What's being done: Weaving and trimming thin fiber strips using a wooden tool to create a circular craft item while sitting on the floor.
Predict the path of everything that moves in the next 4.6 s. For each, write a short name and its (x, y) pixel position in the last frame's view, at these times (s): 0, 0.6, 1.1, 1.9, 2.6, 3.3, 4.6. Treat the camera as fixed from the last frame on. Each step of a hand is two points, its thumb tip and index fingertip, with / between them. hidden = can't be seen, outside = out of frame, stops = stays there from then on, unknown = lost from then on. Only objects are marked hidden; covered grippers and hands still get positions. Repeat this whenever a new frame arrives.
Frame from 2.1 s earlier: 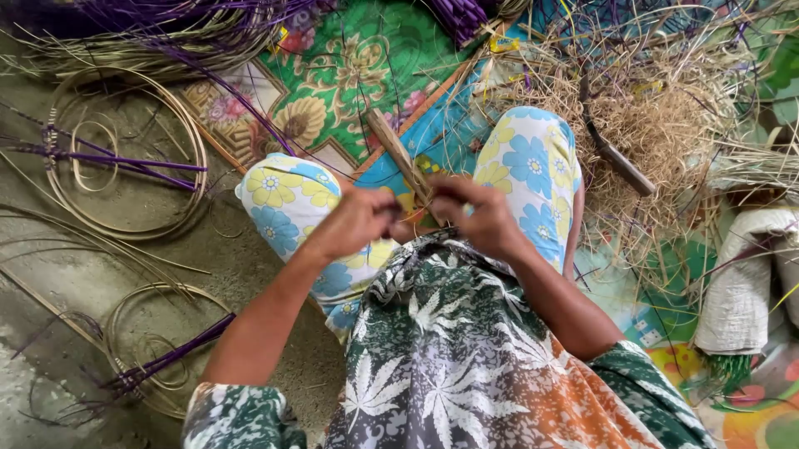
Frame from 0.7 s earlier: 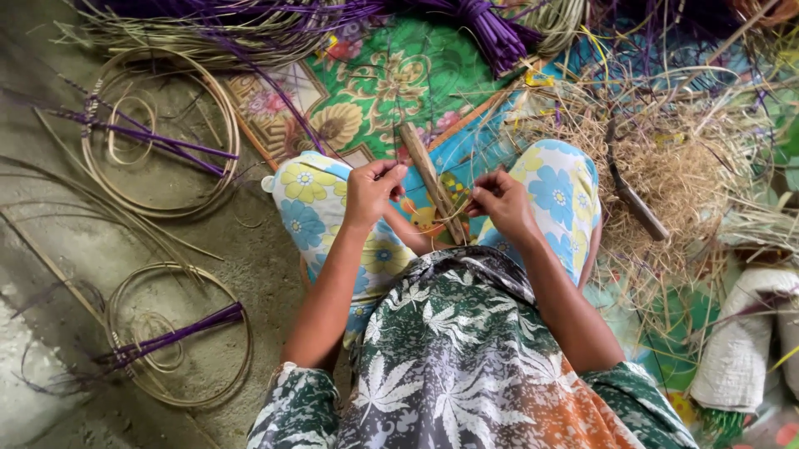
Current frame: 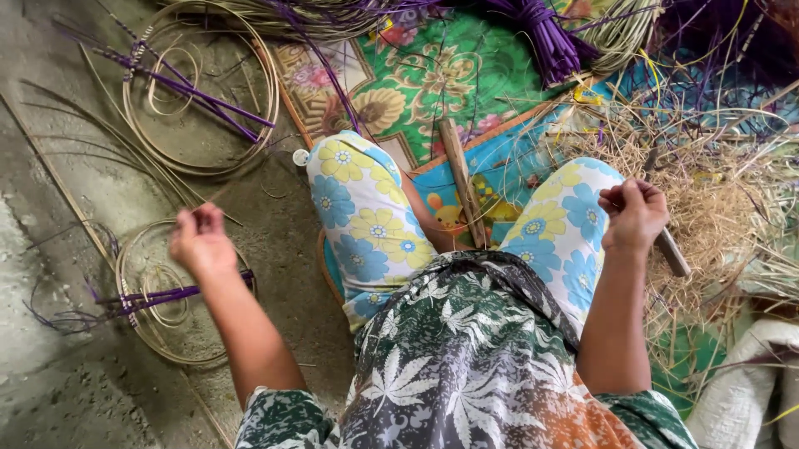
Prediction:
small bunch of purple strips: (331, 75) (331, 75) (321, 63) (378, 78) (460, 178) (545, 90) (722, 241)
thin tan fiber strip: (231, 185) (269, 200) hidden hidden hidden hidden hidden
bundle of pale fiber strips: (318, 20) (318, 20) (318, 20) (318, 20) (318, 20) (315, 26) (388, 2)
left hand: (181, 212)/(185, 211) (239, 199)/(242, 200) (356, 115)/(351, 100) (392, 109)/(397, 111) (436, 155)/(478, 155) (294, 51)/(314, 56) (342, 41)/(315, 29)
right hand: (631, 181)/(634, 181) (492, 267)/(494, 245) (580, 179)/(623, 167) (607, 189)/(621, 182) (482, 238)/(479, 226) outside (674, 228)/(668, 225)

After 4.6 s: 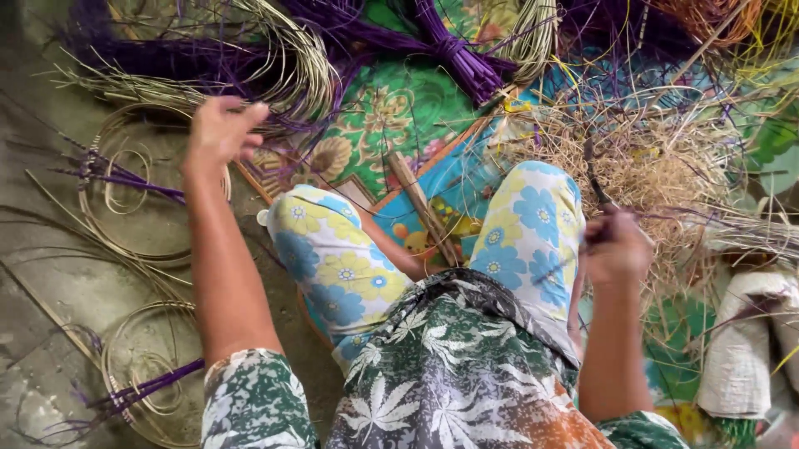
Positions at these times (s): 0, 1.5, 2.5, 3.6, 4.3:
small bunch of purple strips: (662, 215) (551, 165) (519, 172) (521, 174) (504, 166)
bundle of pale fiber strips: (293, 69) hidden outside stops
large loose purple fiber bundle: (200, 60) (244, 53) stops
left hand: (262, 110)/(237, 104) (429, 205)/(432, 203) (460, 229)/(462, 222) (464, 228)/(451, 233) (490, 209)/(471, 206)
right hand: (618, 211)/(612, 209) (516, 178)/(511, 179) (485, 202)/(486, 210) (467, 226)/(468, 214) (474, 227)/(471, 223)

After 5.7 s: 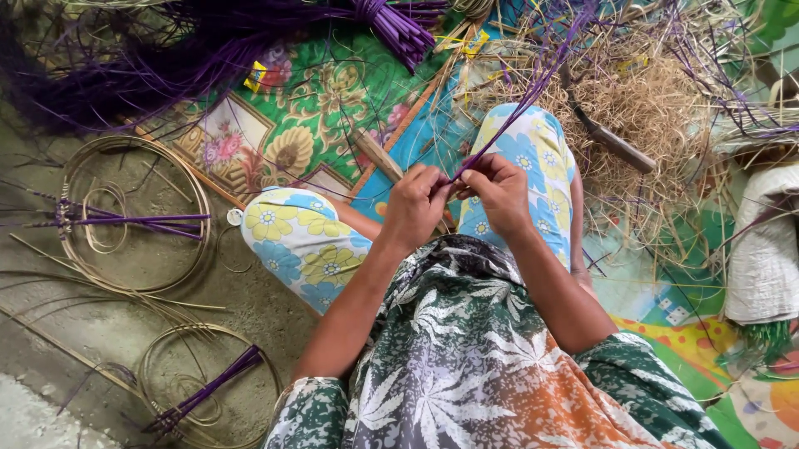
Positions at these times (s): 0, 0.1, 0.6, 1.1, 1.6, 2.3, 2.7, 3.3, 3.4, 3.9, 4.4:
small bunch of purple strips: (506, 127) (505, 127) (505, 129) (498, 131) (490, 135) (503, 136) (502, 138) (494, 132) (490, 134) (483, 132) (493, 132)
left hand: (456, 187)/(445, 189) (457, 189)/(446, 193) (458, 179)/(445, 186) (454, 180)/(451, 202) (455, 180)/(446, 185) (449, 169)/(454, 194) (446, 203)/(448, 192) (452, 195)/(453, 196) (452, 197)/(453, 198) (457, 206)/(455, 195) (456, 207)/(444, 204)
right hand: (464, 173)/(465, 166) (467, 174)/(468, 164) (462, 179)/(468, 153) (465, 179)/(459, 170) (461, 178)/(459, 186) (460, 175)/(456, 166) (477, 160)/(474, 158) (466, 180)/(463, 167) (462, 183)/(460, 166) (464, 180)/(464, 162) (458, 191)/(458, 172)

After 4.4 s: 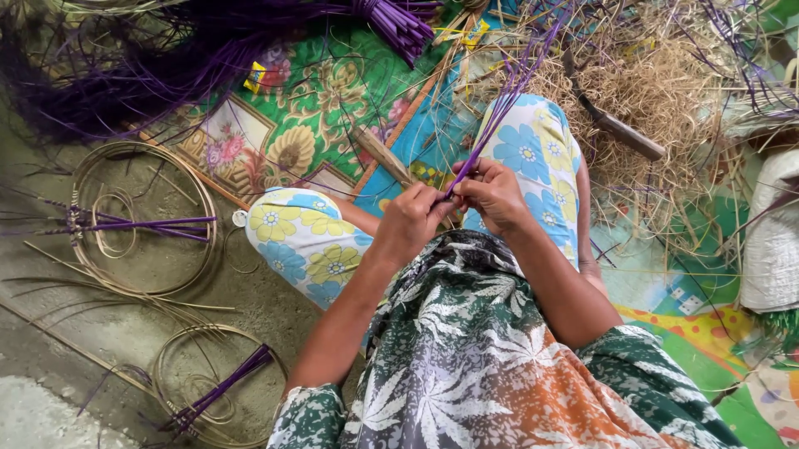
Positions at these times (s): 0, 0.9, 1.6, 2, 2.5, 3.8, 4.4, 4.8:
small bunch of purple strips: (489, 128) (474, 128) (482, 136) (510, 145) (481, 125) (472, 139) (471, 142) (436, 140)
left hand: (453, 205)/(441, 202) (444, 198)/(450, 201) (437, 203)/(442, 202) (445, 191)/(445, 192) (448, 187)/(451, 195) (459, 218)/(444, 232) (457, 191)/(438, 213) (426, 162)/(432, 184)
right hand: (456, 189)/(456, 169) (457, 186)/(456, 180) (454, 195)/(453, 179) (459, 193)/(457, 171) (462, 171)/(457, 176) (465, 156)/(464, 167) (474, 136)/(470, 152) (451, 154)/(445, 169)

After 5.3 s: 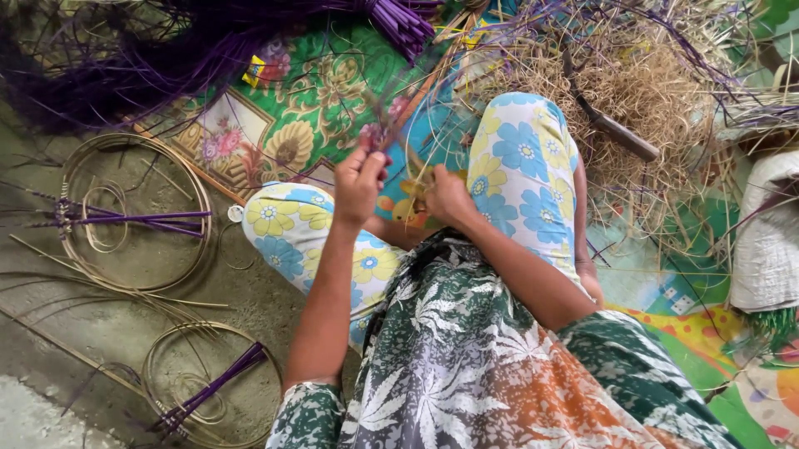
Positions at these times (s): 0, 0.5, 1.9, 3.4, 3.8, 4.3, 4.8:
flat wooden stick tool: (418, 181) (431, 142) (558, 131) (448, 112) (531, 73) (582, 92) (481, 111)
small bunch of purple strips: (381, 122) (407, 96) (426, 105) (457, 138) (463, 154) (432, 147) (445, 154)
left hand: (383, 150)/(392, 165) (403, 120)/(411, 123) (428, 140)/(430, 159) (438, 170)/(441, 186) (455, 192)/(453, 216) (425, 188)/(430, 205) (440, 188)/(441, 206)
right hand: (424, 195)/(430, 184) (459, 179)/(449, 181) (491, 153)/(492, 157) (435, 148)/(452, 162) (500, 96)/(515, 118) (581, 89)/(548, 112) (462, 141)/(464, 158)

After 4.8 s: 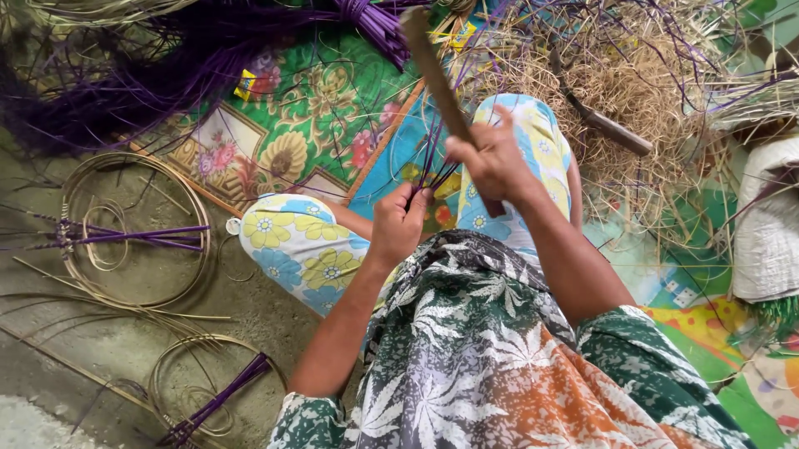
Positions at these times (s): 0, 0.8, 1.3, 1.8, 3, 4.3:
flat wooden stick tool: (453, 115) (540, 69) (529, 89) (464, 147) (468, 91) (591, 40)
small bunch of purple strips: (432, 156) (435, 156) (420, 140) (390, 131) (419, 145) (412, 176)
left hand: (428, 190)/(430, 208) (427, 209)/(432, 222) (414, 180)/(423, 198) (382, 152)/(406, 168) (413, 176)/(411, 201) (396, 224)/(396, 232)
right hand: (448, 143)/(452, 159) (526, 70)/(521, 86) (528, 96)/(518, 96) (485, 167)/(474, 163) (449, 134)/(449, 158) (578, 38)/(574, 74)

